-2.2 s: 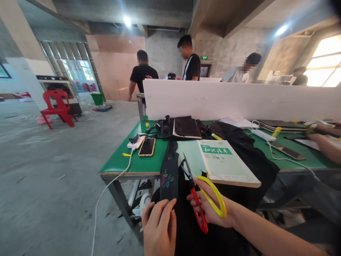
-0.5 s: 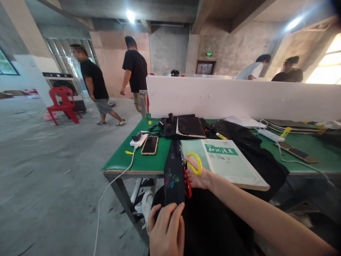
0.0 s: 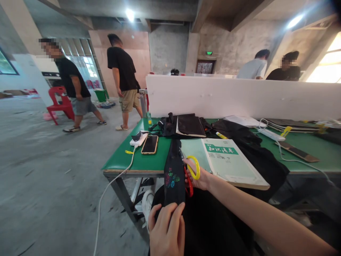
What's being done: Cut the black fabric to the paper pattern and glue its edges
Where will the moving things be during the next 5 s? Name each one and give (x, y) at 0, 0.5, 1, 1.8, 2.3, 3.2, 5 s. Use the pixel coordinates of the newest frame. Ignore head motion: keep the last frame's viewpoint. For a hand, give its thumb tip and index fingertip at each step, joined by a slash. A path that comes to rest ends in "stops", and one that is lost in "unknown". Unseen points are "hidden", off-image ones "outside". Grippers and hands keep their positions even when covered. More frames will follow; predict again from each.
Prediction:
scissors with red and yellow handles: (189, 169) (191, 173) (196, 181) (199, 193) (191, 184) (192, 181) hidden
right hand: (184, 160)/(185, 172) (185, 161)/(187, 174) (191, 166)/(191, 185) (194, 178)/(191, 198) (187, 169)/(185, 190) (187, 167)/(187, 182) unknown

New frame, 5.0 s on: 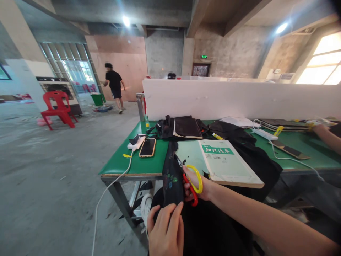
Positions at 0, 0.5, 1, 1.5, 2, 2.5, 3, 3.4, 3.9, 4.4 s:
scissors with red and yellow handles: hidden (195, 181) (206, 176) (221, 153) (206, 189) (191, 182) (187, 175) stops

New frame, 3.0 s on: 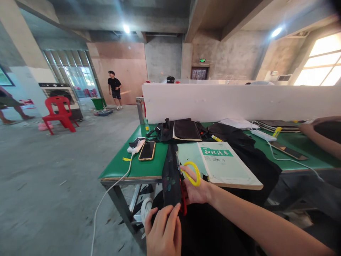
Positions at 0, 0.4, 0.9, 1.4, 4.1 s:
scissors with red and yellow handles: (185, 178) (185, 177) (184, 177) (186, 179) (188, 184)
right hand: (182, 167)/(176, 186) (182, 166)/(175, 184) (181, 166)/(175, 182) (181, 166)/(182, 178) (183, 169)/(183, 186)

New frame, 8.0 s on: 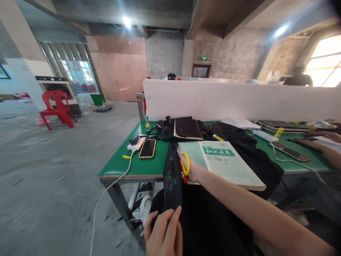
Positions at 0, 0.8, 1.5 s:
scissors with red and yellow handles: (184, 164) (203, 157) (191, 168)
right hand: (180, 154)/(181, 166) (197, 163)/(197, 156) (189, 154)/(189, 170)

